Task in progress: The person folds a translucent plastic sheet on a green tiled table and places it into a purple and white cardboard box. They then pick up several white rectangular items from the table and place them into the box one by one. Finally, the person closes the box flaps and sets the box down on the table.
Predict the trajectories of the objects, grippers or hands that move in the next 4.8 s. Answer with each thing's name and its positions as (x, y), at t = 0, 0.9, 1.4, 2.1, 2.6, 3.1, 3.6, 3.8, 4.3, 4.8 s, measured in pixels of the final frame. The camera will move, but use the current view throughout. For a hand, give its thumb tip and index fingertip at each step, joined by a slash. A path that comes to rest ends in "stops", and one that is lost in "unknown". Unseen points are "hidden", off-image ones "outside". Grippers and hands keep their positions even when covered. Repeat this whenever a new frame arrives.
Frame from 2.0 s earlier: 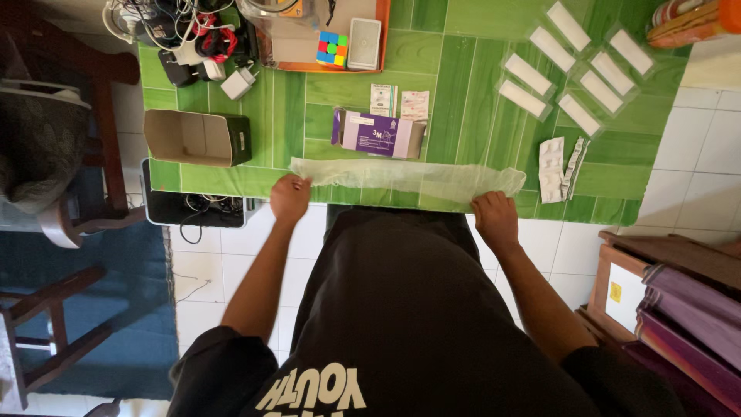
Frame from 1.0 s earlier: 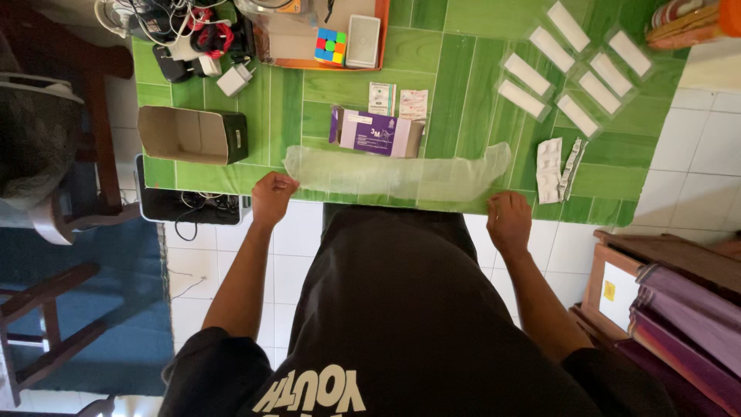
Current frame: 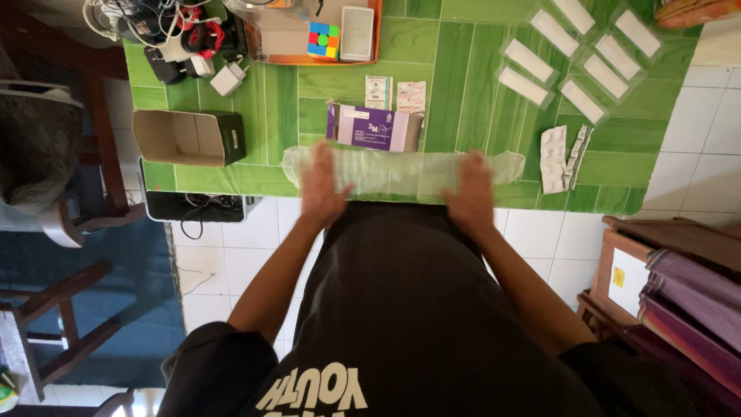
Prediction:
translucent white gauze-like sheet: (401, 173) (398, 170) (397, 171) (399, 175) (388, 174) (394, 172) (388, 171) (389, 172) (377, 173) (377, 173)
purple and white cardboard box: (373, 127) (373, 127) (373, 127) (373, 127) (373, 127) (373, 127) (373, 127) (373, 127) (367, 126) (321, 114)
left hand: (353, 185)/(330, 149) (315, 191)/(281, 154) (357, 197)/(335, 158) (307, 186)/(270, 155) (374, 202)/(359, 159) (335, 200)/(316, 157) (313, 196)/(280, 154) (319, 181)/(295, 150) (327, 130)/(320, 118) (289, 135)/(276, 120)
right hand: (444, 192)/(468, 157) (467, 196)/(500, 161) (428, 204)/(448, 164) (479, 195)/(518, 162) (409, 210)/(425, 164) (461, 202)/(490, 162) (472, 204)/(506, 164) (462, 195)/(497, 157) (411, 150)/(417, 129) (401, 159)/(398, 141)

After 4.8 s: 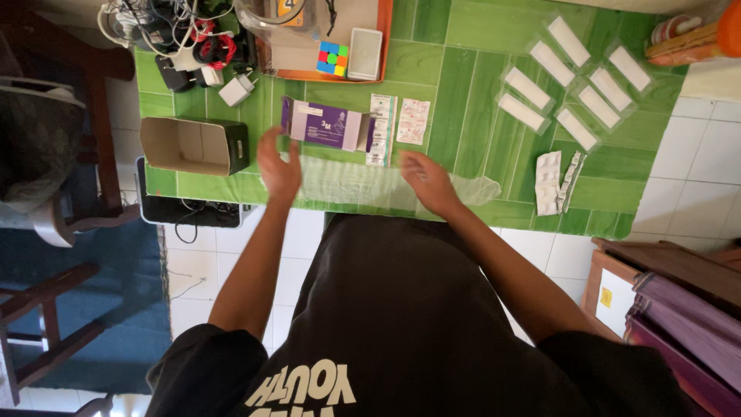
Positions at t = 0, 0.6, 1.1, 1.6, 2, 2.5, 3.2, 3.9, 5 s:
translucent white gauze-like sheet: (379, 186) (382, 188) (385, 188) (377, 182) (377, 182) (383, 188) (384, 186) (463, 181) (396, 183)
left hand: (293, 143)/(281, 128) (331, 200)/(287, 159) (332, 199)/(281, 156) (347, 181)/(303, 148) (336, 188)/(296, 154) (326, 185)/(282, 152) (318, 181)/(280, 155) (367, 197)/(362, 180) (362, 182)/(355, 161)
right hand: (403, 171)/(400, 153) (444, 214)/(467, 182) (455, 219)/(484, 186) (419, 206)/(436, 174) (421, 217)/(439, 178) (445, 222)/(479, 182) (478, 198)/(511, 190) (580, 179)/(585, 181) (415, 199)/(431, 166)

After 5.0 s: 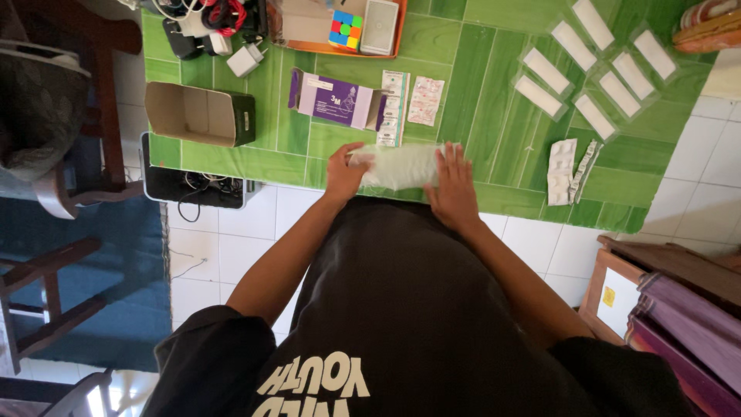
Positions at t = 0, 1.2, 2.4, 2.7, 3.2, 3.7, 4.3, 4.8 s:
translucent white gauze-like sheet: (405, 166) (412, 167) (441, 163) (472, 154) (448, 154) (437, 165) stops
left hand: (370, 164)/(364, 143) (392, 192)/(383, 154) (388, 201)/(402, 176) (399, 207)/(413, 177) (424, 160)/(427, 165) (418, 170)/(414, 175) (416, 209)/(417, 167) (407, 214)/(411, 169)
right hand: (423, 183)/(441, 150) (416, 196)/(440, 155) (486, 157)/(495, 159) (526, 147)/(535, 139) (431, 172)/(434, 158) (451, 179)/(462, 155) (416, 201)/(430, 163) (440, 183)/(462, 147)

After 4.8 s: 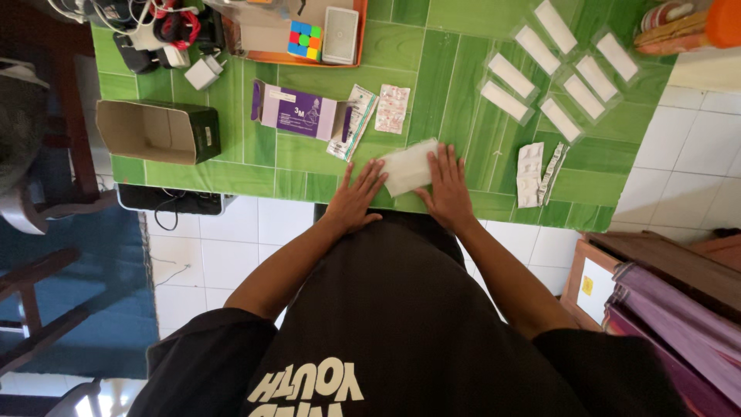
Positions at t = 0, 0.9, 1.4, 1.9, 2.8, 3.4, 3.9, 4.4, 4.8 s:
translucent white gauze-like sheet: (410, 167) (450, 157) (439, 142) (435, 155) (438, 153) (440, 152) (440, 161) (437, 171) (424, 185)
left hand: (384, 219)/(386, 173) (442, 149)/(440, 146) (413, 168)/(416, 162) (424, 163)/(413, 148) (418, 187)/(430, 150) (418, 156)/(429, 121) (422, 161)/(426, 152) (421, 173)/(421, 164) (392, 183)/(409, 173)
right hand: (415, 188)/(436, 150) (457, 155)/(460, 137) (441, 181)/(439, 173) (445, 161)/(449, 157) (415, 187)/(435, 148) (445, 172)/(466, 141) (447, 164)/(457, 152) (449, 170)/(446, 159) (442, 188)/(435, 179)

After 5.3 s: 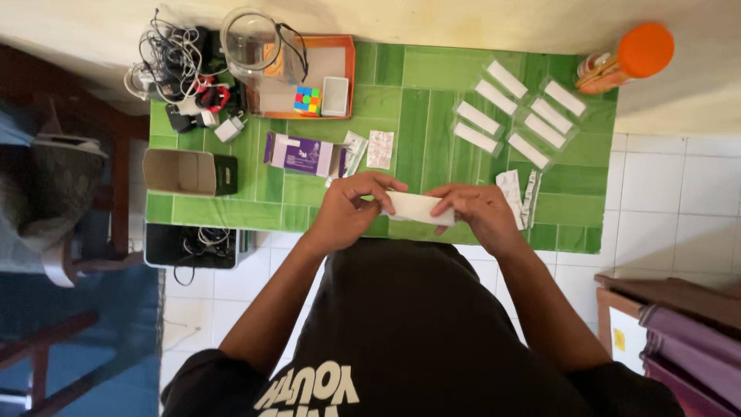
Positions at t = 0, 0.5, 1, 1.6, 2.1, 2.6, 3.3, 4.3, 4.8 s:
translucent white gauze-like sheet: (418, 207) (487, 220) (460, 209) (402, 136) (372, 93) (370, 72) (362, 50) (383, 58) (383, 58)
left hand: (382, 206)/(389, 209) (475, 223)/(472, 205) (458, 210)/(452, 185) (383, 141)/(379, 118) (335, 125)/(334, 122) (324, 183)/(323, 179) (319, 181)/(318, 180) (376, 208)/(368, 200) (411, 208)/(401, 200)
right hand: (451, 201)/(437, 208) (500, 214)/(500, 197) (479, 222)/(475, 193) (407, 154)/(404, 135) (384, 100)/(391, 96) (380, 79)/(385, 87) (352, 86)/(356, 53) (441, 194)/(449, 161) (517, 215)/(539, 187)

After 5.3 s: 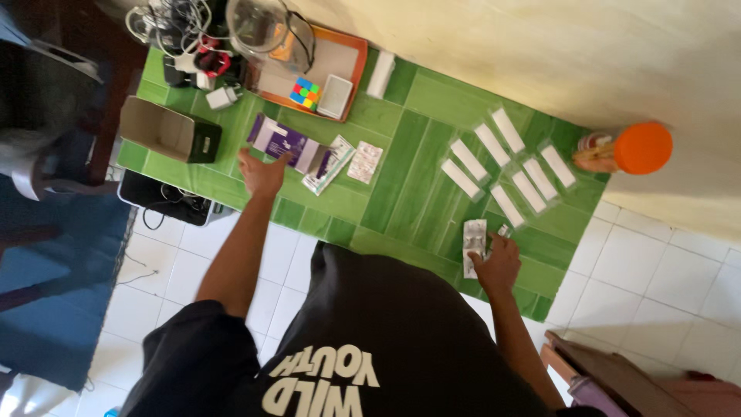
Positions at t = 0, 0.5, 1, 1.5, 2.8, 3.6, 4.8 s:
purple and white cardboard box: (285, 145) (285, 137) (400, 197) (431, 225) (429, 196) (406, 242) (391, 240)
left hand: (290, 156)/(244, 148) (306, 142)/(244, 127) (383, 223)/(383, 193) (409, 254)/(427, 228) (401, 204)/(429, 193) (367, 246)/(378, 209) (346, 237)/(360, 200)
right hand: (470, 255)/(493, 234) (459, 234)/(478, 218) (431, 223)/(451, 209) (472, 242)/(485, 221) (480, 281)/(515, 256) (449, 223)/(451, 215) (428, 255)/(427, 239)

